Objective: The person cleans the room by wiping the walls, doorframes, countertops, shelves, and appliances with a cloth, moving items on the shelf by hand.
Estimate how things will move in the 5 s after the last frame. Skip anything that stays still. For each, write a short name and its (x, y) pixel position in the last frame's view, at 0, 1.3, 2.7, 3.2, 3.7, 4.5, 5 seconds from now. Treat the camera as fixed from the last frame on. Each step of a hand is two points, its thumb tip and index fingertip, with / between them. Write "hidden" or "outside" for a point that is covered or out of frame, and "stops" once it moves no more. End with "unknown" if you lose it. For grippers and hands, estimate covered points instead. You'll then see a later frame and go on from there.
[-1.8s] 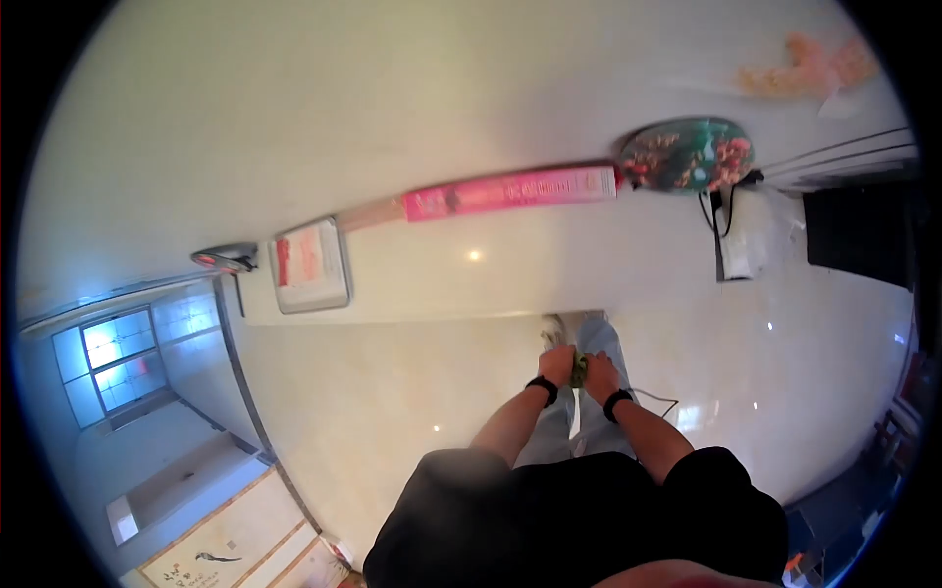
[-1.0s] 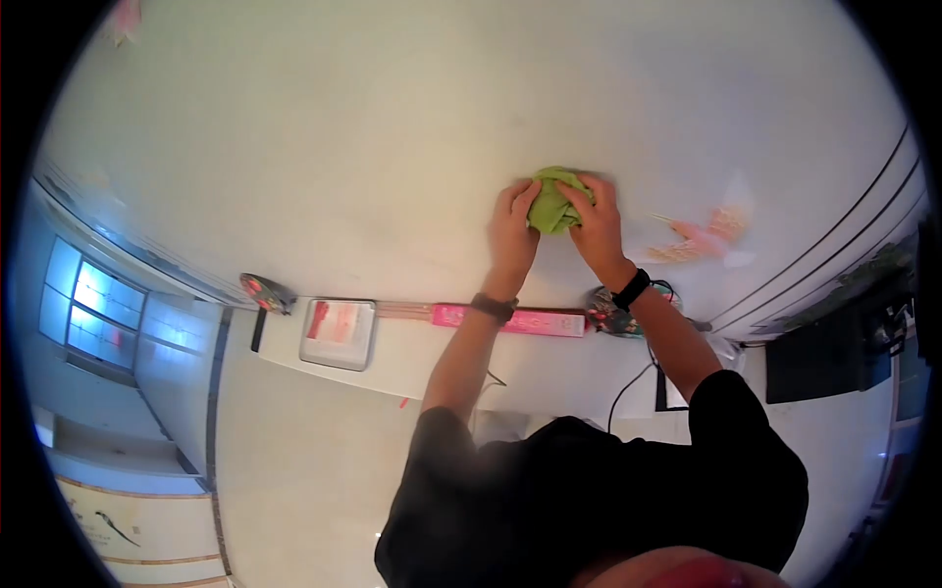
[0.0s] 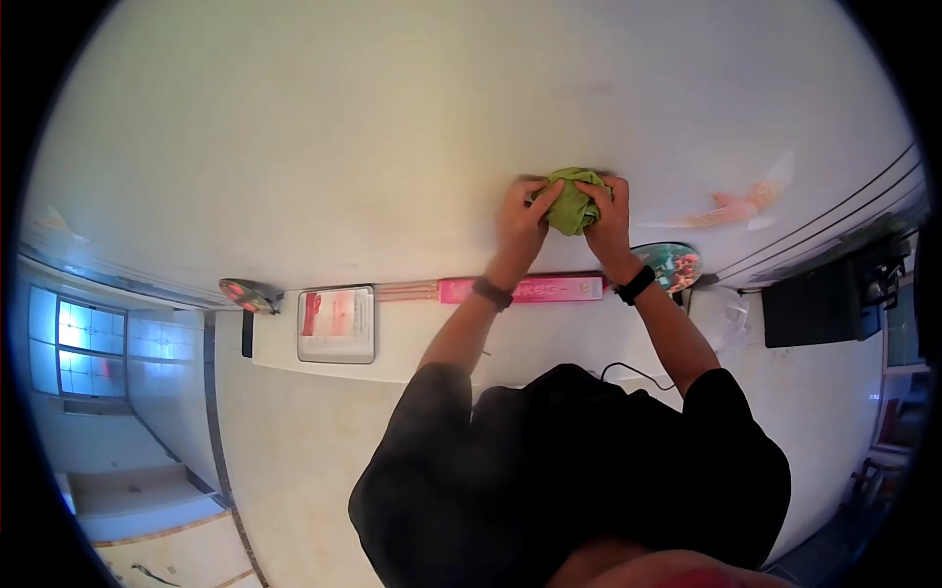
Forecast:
green cleaning cloth: (571, 201) (374, 181) (278, 258) (315, 349) (347, 368) (369, 357) (373, 322)
left hand: (538, 207)/(561, 182) (356, 199)/(343, 175) (273, 267)/(268, 255) (309, 354)/(310, 344) (342, 374)/(340, 359) (363, 361)/(362, 349) (369, 324)/(367, 316)
right hand: (580, 207)/(579, 182) (402, 188)/(371, 164) (288, 259)/(276, 249) (324, 353)/(318, 341) (355, 373)/(351, 362) (376, 362)/(375, 350) (375, 324)/(378, 314)

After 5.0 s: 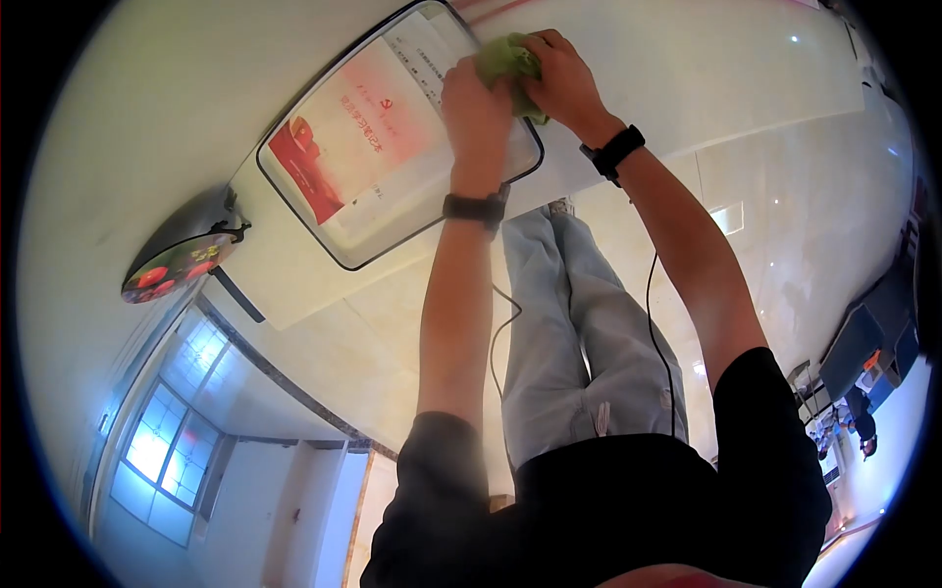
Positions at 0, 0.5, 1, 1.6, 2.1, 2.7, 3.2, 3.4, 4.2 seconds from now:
green cleaning cloth: (509, 68) (547, 169) (431, 246) (316, 274) (280, 230) (297, 303) (292, 264) (308, 300) (274, 309)
left hand: (503, 78)/(481, 63) (538, 188)/(523, 159) (425, 259)/(409, 236) (312, 280)/(300, 264) (276, 233)/(270, 220) (301, 311)/(290, 303) (290, 268)/(284, 260) (307, 305)/(302, 298) (273, 312)/(271, 308)
right hand: (520, 69)/(513, 43) (565, 180)/(552, 148) (453, 245)/(433, 226) (333, 278)/(313, 255) (290, 228)/(273, 212) (297, 305)/(290, 296) (299, 259)/(298, 251) (313, 296)/(311, 288) (274, 302)/(274, 297)

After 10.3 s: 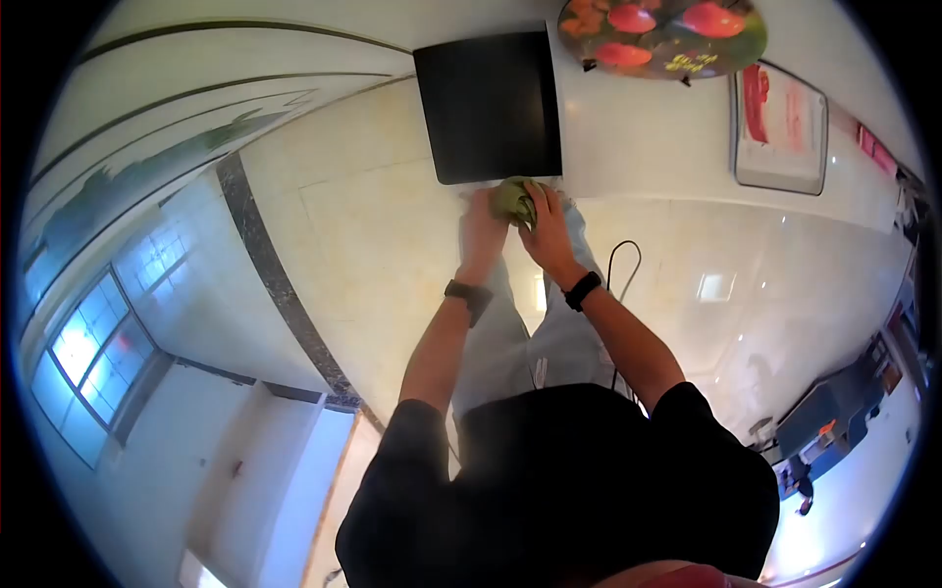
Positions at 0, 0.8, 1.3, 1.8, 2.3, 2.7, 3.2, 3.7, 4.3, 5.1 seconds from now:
green cleaning cloth: (512, 201) (496, 126) (476, 144) (524, 105) (450, 149) (499, 91) (483, 227) (253, 153) hidden hidden
left hand: (504, 212)/(496, 193) (484, 127)/(479, 115) (461, 151)/(459, 139) (505, 100)/(510, 90) (436, 157)/(435, 142) (480, 88)/(482, 79) (475, 221)/(472, 215) (262, 176)/(234, 145) unknown
right hand: (522, 221)/(528, 183) (500, 133)/(505, 112) (481, 151)/(485, 137) (523, 113)/(537, 95) (459, 157)/(459, 140) (493, 98)/(509, 85) (488, 227)/(490, 213) (282, 166)/(236, 123) unknown

